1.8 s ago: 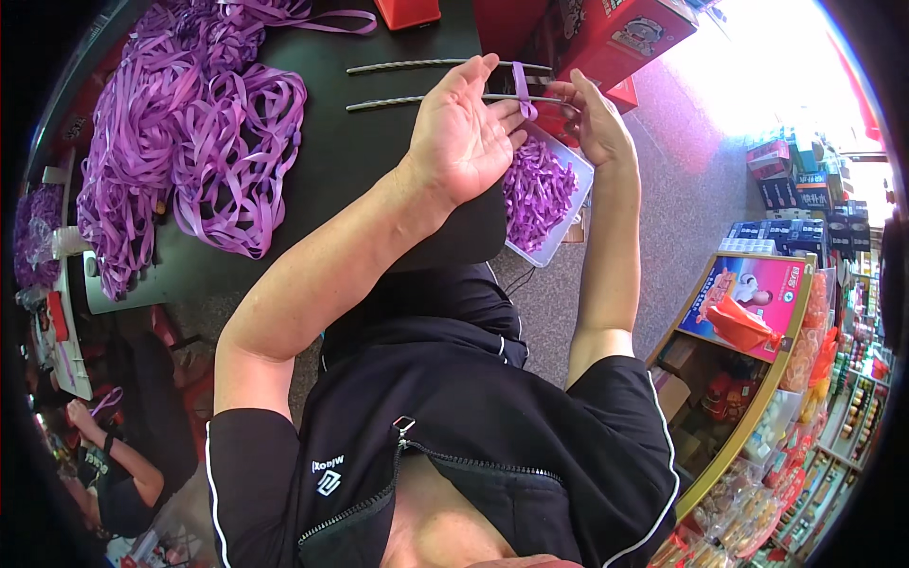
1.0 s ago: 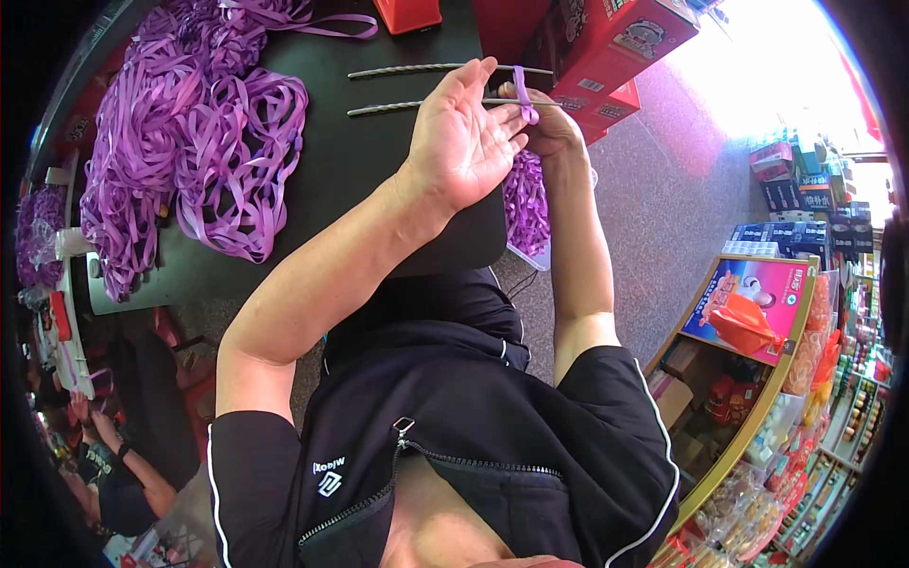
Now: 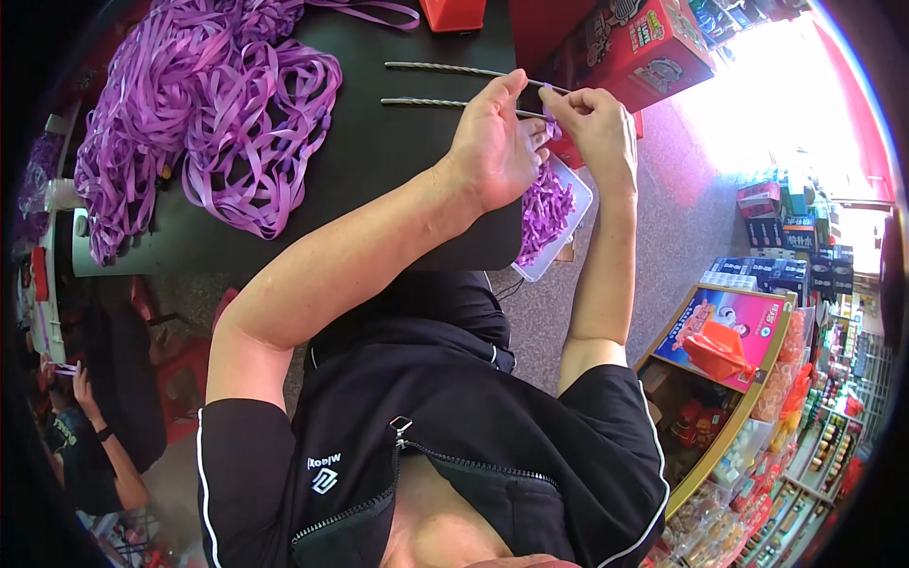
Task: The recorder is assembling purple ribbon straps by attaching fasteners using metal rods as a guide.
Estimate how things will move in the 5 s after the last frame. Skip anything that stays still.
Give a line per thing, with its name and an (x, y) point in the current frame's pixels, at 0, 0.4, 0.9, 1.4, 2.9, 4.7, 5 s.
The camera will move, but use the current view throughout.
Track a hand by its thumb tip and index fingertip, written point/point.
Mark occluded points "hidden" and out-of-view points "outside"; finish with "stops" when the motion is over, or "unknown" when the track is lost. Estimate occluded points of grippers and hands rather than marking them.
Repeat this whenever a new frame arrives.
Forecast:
purple ribbon strap: (550, 112) (553, 112) (553, 112) (552, 111) (635, 165) hidden hidden
purple ribbon strap: hidden hidden hidden hidden hidden outside (510, 17)
left hand: (516, 70)/(535, 82) (527, 73)/(544, 83) (525, 69)/(545, 82) (523, 68)/(542, 82) (444, 235)/(465, 210) (210, 273)/(186, 250) (190, 263)/(161, 246)
right hand: (550, 96)/(565, 106) (555, 95)/(564, 104) (563, 103)/(561, 106) (559, 98)/(555, 108) (643, 145)/(639, 137) outside outside

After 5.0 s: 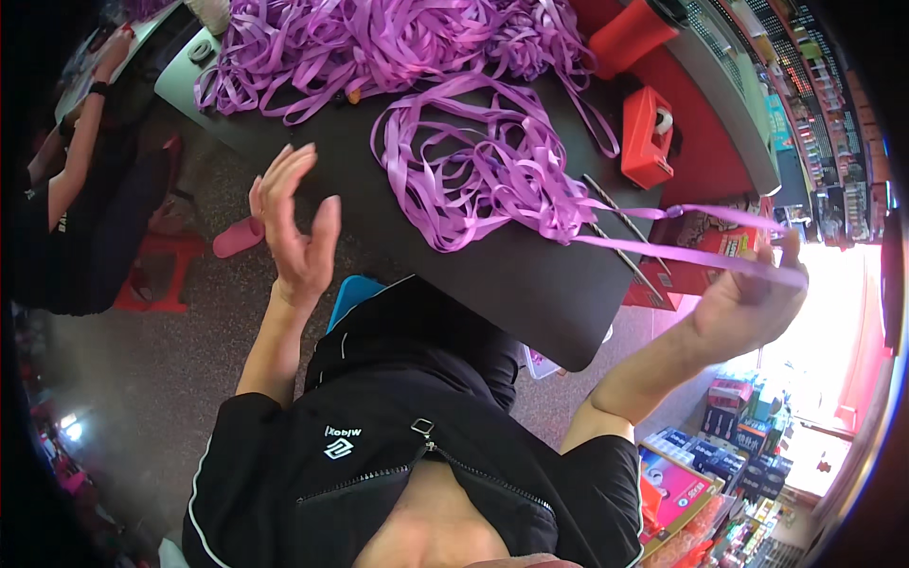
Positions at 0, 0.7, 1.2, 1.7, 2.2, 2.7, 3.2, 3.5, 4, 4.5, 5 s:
purple ribbon strap: (703, 239) (699, 222) (680, 287) (718, 318) (680, 342) (671, 320) (654, 259) (645, 253) (645, 258) stops
tangled bunch of purple ribbons: (483, 168) (500, 157) (458, 135) (511, 153) stops
left hand: (336, 202)/(323, 162) (558, 143)/(566, 139) outside (661, 320)/(683, 290) (693, 320)/(692, 320) (684, 314)/(688, 310) (674, 242)/(678, 247) (665, 245)/(663, 239) (651, 249)/(652, 242) stops
right hand: (796, 279)/(795, 253) (797, 328)/(799, 303) (756, 302)/(755, 283) (773, 356)/(773, 339) (672, 382)/(676, 369) (676, 335)/(680, 327) (657, 275)/(657, 268) (649, 268)/(648, 260) stops

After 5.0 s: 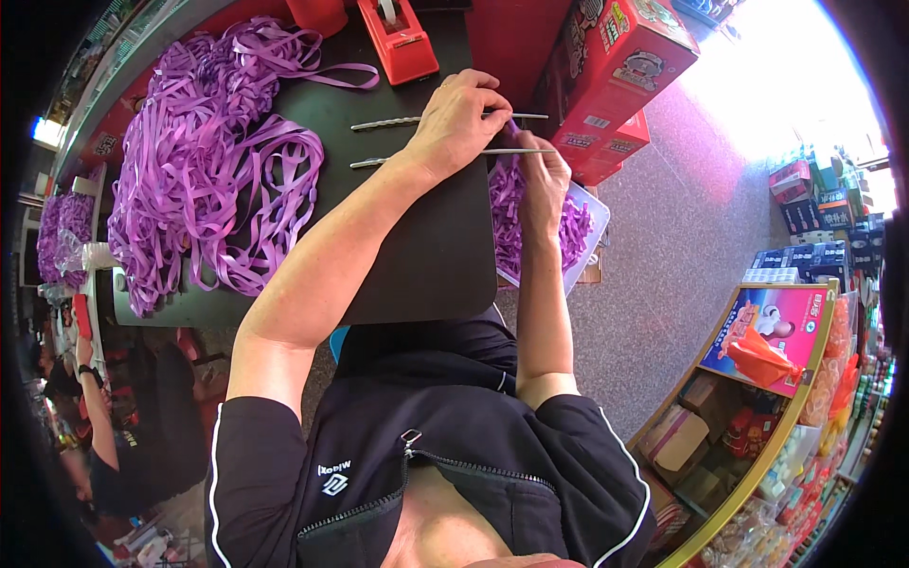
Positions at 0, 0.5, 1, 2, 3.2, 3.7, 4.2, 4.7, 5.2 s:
purple ribbon strap: (511, 135) (509, 136) (510, 148) (513, 166) (501, 186) (513, 218) (530, 249) (550, 234) (531, 249)
right hand: (527, 134)/(520, 129) (509, 133)/(505, 119) (509, 183)/(512, 178) (507, 206)/(505, 207) (496, 257)/(498, 251) (513, 329)/(512, 318) (521, 388)/(527, 383) (543, 409)/(554, 372) (522, 397)/(529, 383)

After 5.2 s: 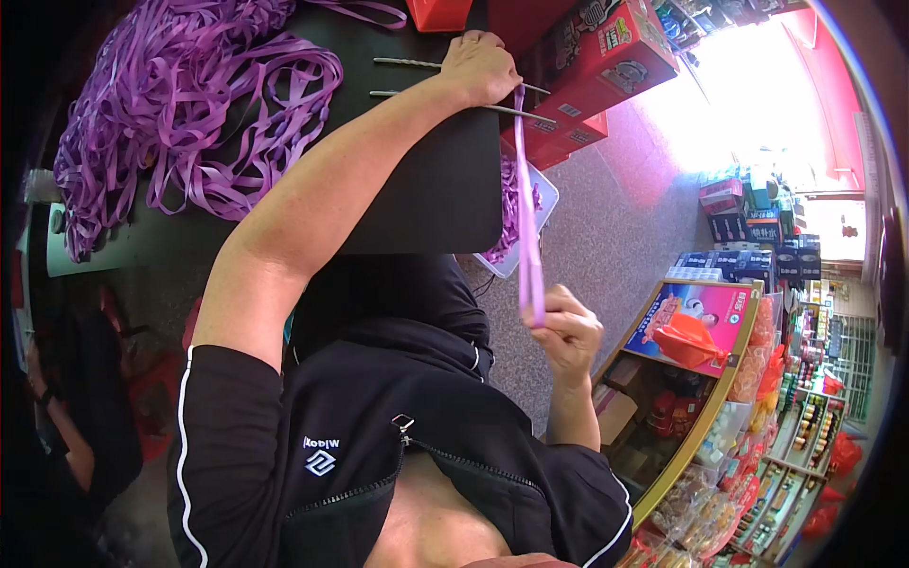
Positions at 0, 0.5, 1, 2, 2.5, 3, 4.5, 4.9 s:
purple ribbon strap: (525, 202) (503, 197) (506, 199) (568, 186) (584, 125) (554, 56) (512, 155) (522, 151)
right hand: (521, 337)/(528, 322) (490, 322)/(492, 314) (493, 331)/(497, 318) (642, 306)/(640, 272) (764, 213)/(743, 143) outside (556, 233)/(527, 208) (586, 237)/(553, 201)

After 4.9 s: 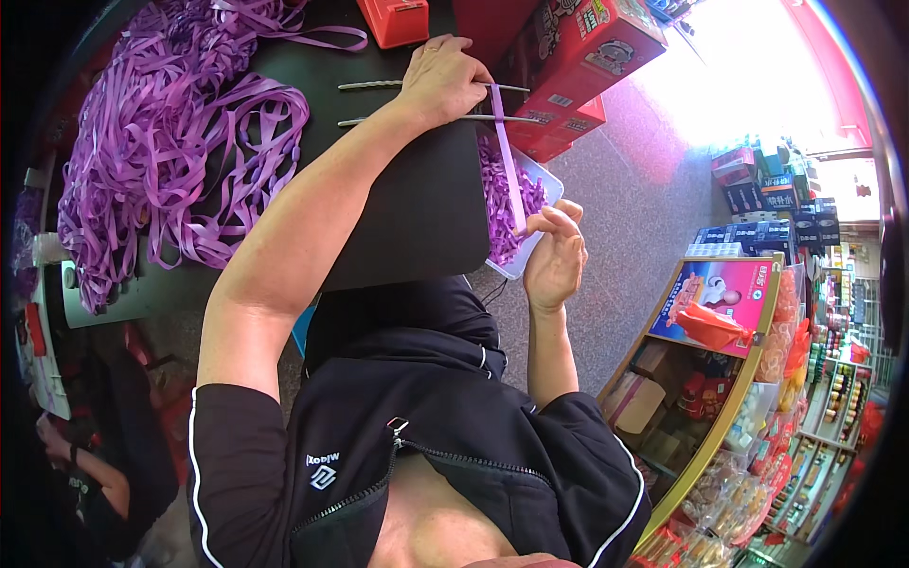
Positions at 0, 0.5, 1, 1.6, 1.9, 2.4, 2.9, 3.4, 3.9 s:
purple ribbon strap: (507, 156) (515, 100) (499, 83) (503, 104) stops
left hand: (477, 88)/(485, 78) (478, 88)/(488, 79) (478, 91)/(485, 81) (478, 85)/(487, 74) (477, 88)/(488, 80) (479, 80)/(485, 68) (474, 102)/(480, 98) (496, 62)/(499, 86) (464, 54)/(484, 77)
right hand: (581, 241)/(543, 206) (630, 83)/(587, 39) (550, 39)/(513, 25) (522, 81)/(499, 71) (540, 146)/(523, 125) (546, 127)/(520, 113) (534, 131)/(517, 116) (554, 127)/(525, 116) (551, 126)/(522, 119)

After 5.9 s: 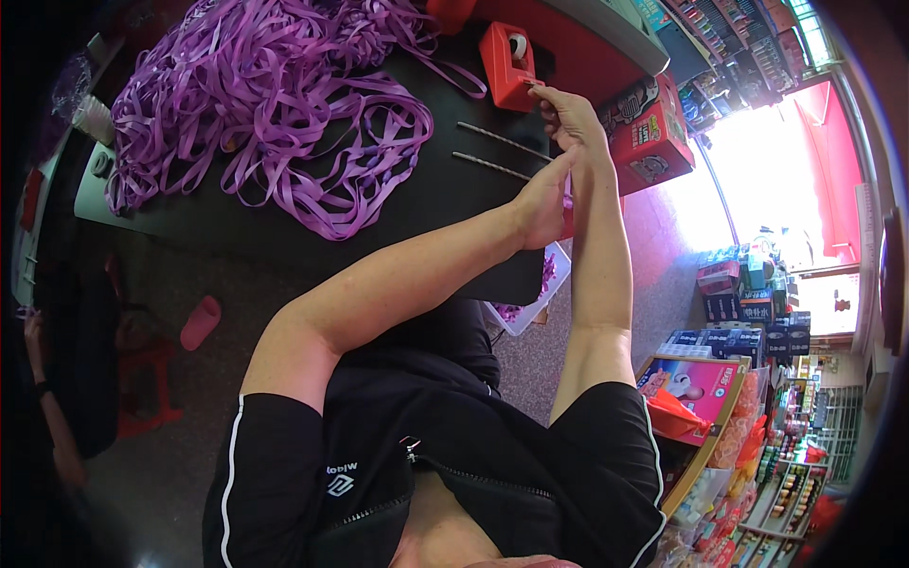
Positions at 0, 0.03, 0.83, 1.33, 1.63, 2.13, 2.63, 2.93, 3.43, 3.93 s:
purple ribbon strap: (568, 203) (568, 203) (570, 193) (571, 186) (566, 183) stops
left hand: (578, 144)/(596, 152) (577, 145)/(597, 153) (567, 142)/(598, 157) (548, 130)/(586, 150) (569, 151)/(575, 159) (573, 168)/(574, 171) (571, 172)/(573, 175) (566, 160)/(564, 154) stops
right hand: (536, 87)/(532, 93) (535, 87)/(533, 93) (532, 91)/(524, 99) (535, 99)/(528, 104) (587, 159)/(574, 161) (580, 184)/(573, 181) (589, 190)/(575, 184) (590, 180)/(582, 177) (566, 179)/(562, 180) (557, 183)/(565, 182)

